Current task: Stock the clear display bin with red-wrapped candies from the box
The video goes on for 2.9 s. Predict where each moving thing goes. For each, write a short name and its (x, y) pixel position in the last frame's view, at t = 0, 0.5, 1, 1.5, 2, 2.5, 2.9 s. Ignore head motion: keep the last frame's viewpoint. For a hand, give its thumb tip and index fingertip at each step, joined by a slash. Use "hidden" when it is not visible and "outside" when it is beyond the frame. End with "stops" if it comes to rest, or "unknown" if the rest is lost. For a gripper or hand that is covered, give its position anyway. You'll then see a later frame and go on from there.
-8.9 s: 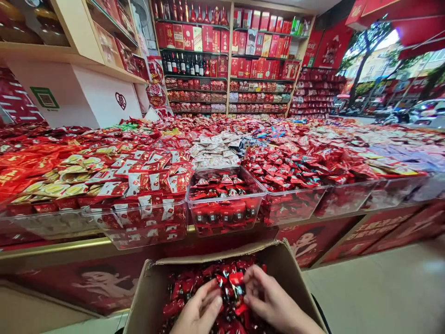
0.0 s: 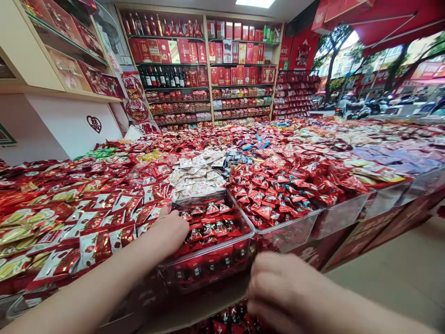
red and black wrapped candy: hidden hidden outside (234, 330) outside outside outside

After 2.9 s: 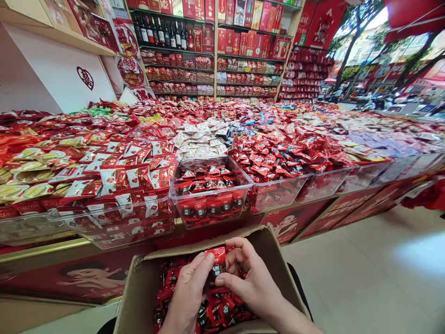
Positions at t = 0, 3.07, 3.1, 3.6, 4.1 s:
red and black wrapped candy: (216, 263) (182, 180) (182, 181) (176, 174) hidden
right hand: (218, 279)/(224, 248) (186, 196)/(191, 200) (188, 198)/(192, 201) (189, 185)/(186, 190) (195, 208)/(207, 220)

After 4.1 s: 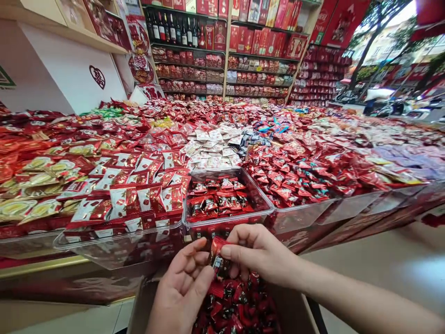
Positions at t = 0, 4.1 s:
left hand: (210, 260)/(203, 239) (209, 314)/(204, 320)
right hand: (219, 248)/(229, 257) (250, 305)/(254, 312)

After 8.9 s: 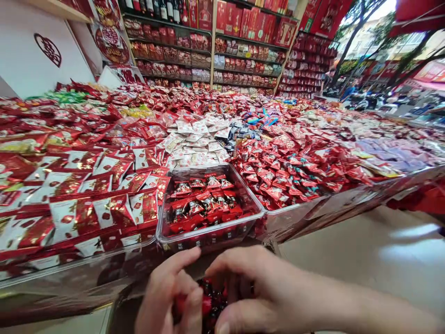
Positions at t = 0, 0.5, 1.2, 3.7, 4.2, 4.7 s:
red and black wrapped candy: hidden (235, 289) (259, 196) hidden hidden hidden
right hand: (222, 318)/(216, 293) (241, 294)/(243, 291) (268, 205)/(260, 203) outside/(245, 326) (259, 330)/(247, 321) (257, 330)/(252, 333)

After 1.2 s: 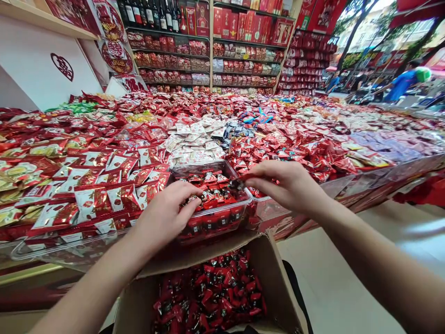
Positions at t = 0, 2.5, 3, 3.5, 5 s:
left hand: (201, 205)/(206, 202) (205, 298)/(211, 301) (211, 306)/(212, 319) unknown
right hand: (247, 189)/(241, 188) (253, 318)/(244, 312) (257, 315)/(246, 307) (254, 312)/(249, 315) (236, 181)/(235, 186)

